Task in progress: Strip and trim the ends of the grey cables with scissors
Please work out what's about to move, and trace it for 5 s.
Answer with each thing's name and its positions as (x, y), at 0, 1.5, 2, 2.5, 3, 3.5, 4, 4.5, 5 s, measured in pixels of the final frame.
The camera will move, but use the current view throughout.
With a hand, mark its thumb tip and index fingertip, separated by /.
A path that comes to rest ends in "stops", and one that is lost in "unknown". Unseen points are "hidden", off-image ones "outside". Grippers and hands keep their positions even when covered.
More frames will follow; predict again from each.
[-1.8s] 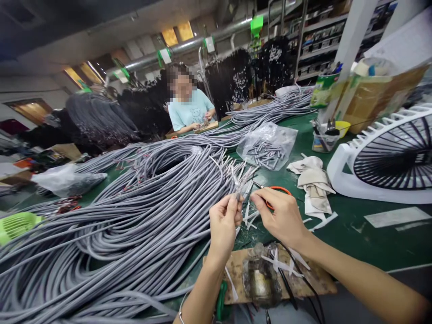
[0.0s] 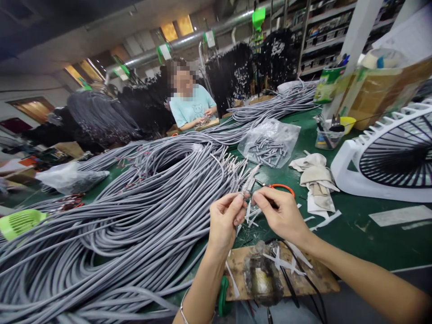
grey cable: (243, 198) (247, 196) (248, 210) (248, 193) (248, 194) (249, 198) (252, 193) (248, 203) (251, 202)
thin metal pick: (264, 200) (270, 186) hidden hidden hidden hidden hidden hidden hidden
left hand: (245, 197)/(249, 196) (246, 193)/(252, 198) (242, 189)/(246, 198) (250, 197)/(248, 193) (248, 201)/(250, 189) (251, 202)/(246, 195) (245, 202)/(258, 190) (251, 209)/(246, 224) (248, 205)/(236, 204)
right hand: (254, 194)/(254, 207) (258, 184)/(260, 188) (271, 176)/(271, 181) (255, 192)/(254, 191) (261, 192)/(262, 193) (255, 194)/(254, 201) (261, 189)/(260, 197) unknown

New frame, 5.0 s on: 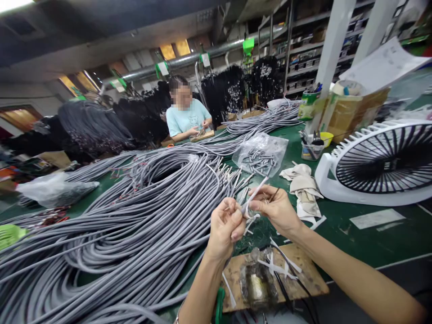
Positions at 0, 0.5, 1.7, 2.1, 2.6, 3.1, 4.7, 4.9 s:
grey cable: (244, 208) (238, 206) (234, 210) (236, 207) (227, 210) (238, 209) (224, 220) (235, 209)
left hand: (242, 211)/(232, 211) (240, 209)/(230, 211) (229, 199)/(234, 200) (242, 206)/(245, 204) (225, 201)/(234, 206) (235, 208)/(242, 208) (230, 217)/(229, 223) (236, 200)/(237, 205)
right hand: (247, 206)/(250, 196) (247, 204)/(246, 199) (250, 211)/(242, 211) (248, 216)/(242, 218) (250, 234)/(250, 230) (253, 213)/(248, 213) (329, 162)/(301, 184) (236, 225)/(240, 203)

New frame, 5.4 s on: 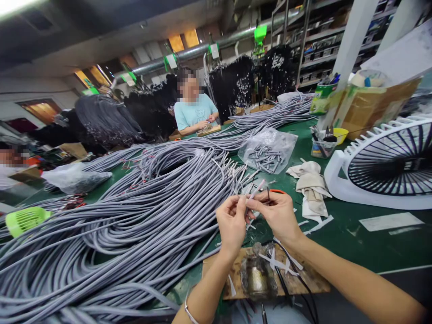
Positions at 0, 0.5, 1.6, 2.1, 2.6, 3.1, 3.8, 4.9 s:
grey cable: (244, 201) (239, 210) (247, 205) (239, 204) (247, 202) (256, 184) (265, 198) (263, 202)
thin metal pick: (268, 193) (259, 208) (273, 209) hidden hidden hidden (284, 193) (283, 196)
left hand: (247, 197)/(251, 201) (226, 191)/(229, 197) (246, 207)/(244, 209) (237, 204)/(231, 190) (245, 204)/(252, 202) (262, 188)/(268, 186) (264, 203)/(277, 198) (267, 204)/(273, 202)
right hand: (246, 199)/(249, 205) (248, 200)/(249, 205) (251, 207)/(244, 201) (239, 212)/(237, 211) (263, 195)/(255, 189) (264, 178)/(260, 181) (270, 194)/(279, 205) (274, 192)/(277, 201)

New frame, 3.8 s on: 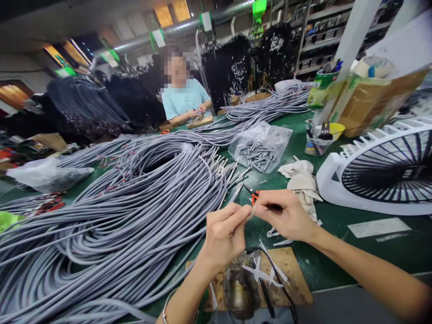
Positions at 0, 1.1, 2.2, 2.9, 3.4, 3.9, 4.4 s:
grey cable: (248, 212) (248, 213) (240, 207) (250, 226) (243, 214) (231, 201) (235, 203)
left hand: (247, 217)/(262, 212) (252, 216)/(259, 213) (241, 214)/(245, 208) (254, 228)/(260, 230) (242, 212)/(250, 209) (231, 204)/(236, 194) (236, 207)/(239, 195)
right hand: (253, 209)/(264, 220) (260, 202)/(263, 212) (252, 206)/(254, 223) (253, 213)/(267, 220) (255, 215)/(249, 220) (241, 224)/(254, 233) (261, 195)/(264, 203)

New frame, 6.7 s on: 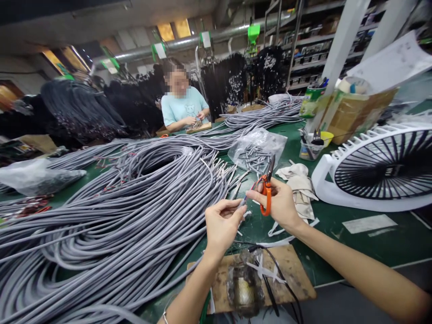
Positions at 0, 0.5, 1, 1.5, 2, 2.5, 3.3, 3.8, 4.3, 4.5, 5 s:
grey cable: (242, 203) (238, 204) (234, 211) (229, 209) (230, 210) (228, 195) outside hidden hidden hidden hidden
grey cable: hidden hidden hidden hidden hidden hidden hidden (190, 251) (215, 219) (234, 214) (234, 214)
orange-handled scissors: (267, 191) (261, 203) (266, 197) (259, 215) (256, 221) (269, 198) (275, 203) stops
thin metal pick: (246, 243) (246, 243) (246, 243) (246, 243) (246, 243) (246, 243) (248, 248) (254, 230) (262, 208) (266, 197) (251, 197)
left hand: (249, 206)/(244, 203) (244, 196)/(249, 198) (235, 195)/(238, 206) (230, 207)/(236, 210) (228, 213)/(240, 219) (234, 196)/(233, 196) outside (198, 254)/(199, 249) (218, 224)/(225, 219) (239, 218)/(245, 215) (237, 219)/(240, 212)
right hand: (247, 192)/(261, 192) (244, 205)/(253, 204) (246, 199)/(258, 200) (246, 215)/(260, 215) (251, 217)/(256, 220) (265, 198)/(275, 202) (250, 242)/(253, 248) (253, 228)/(252, 232) (239, 218)/(232, 204) (242, 197)/(239, 201) (245, 195)/(245, 202)

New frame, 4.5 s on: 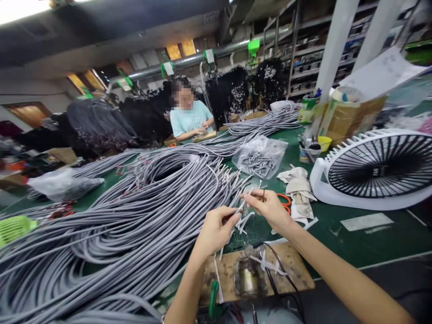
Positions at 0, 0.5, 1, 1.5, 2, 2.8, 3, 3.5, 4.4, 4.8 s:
grey cable: (238, 212) (238, 212) (230, 209) (233, 213) (228, 210) (236, 217) (236, 213) (227, 208) stops
thin metal pick: (263, 195) (249, 196) hidden hidden hidden hidden hidden hidden hidden (252, 219)
left hand: (242, 215)/(247, 213) (240, 216)/(243, 211) (230, 211)/(233, 205) (235, 214)/(237, 208) (230, 208)/(232, 208) (237, 218)/(240, 214) (235, 218)/(238, 212) (229, 208)/(232, 209) (232, 209)/(234, 210) (230, 208)/(234, 218)
right hand: (243, 196)/(242, 201) (246, 195)/(247, 202) (240, 213)/(236, 218) (240, 212)/(244, 226) (241, 219)/(244, 230) (243, 220)/(245, 229) (244, 213)/(248, 227) (247, 214)/(243, 217) (236, 242)/(239, 252) (242, 214)/(243, 223)

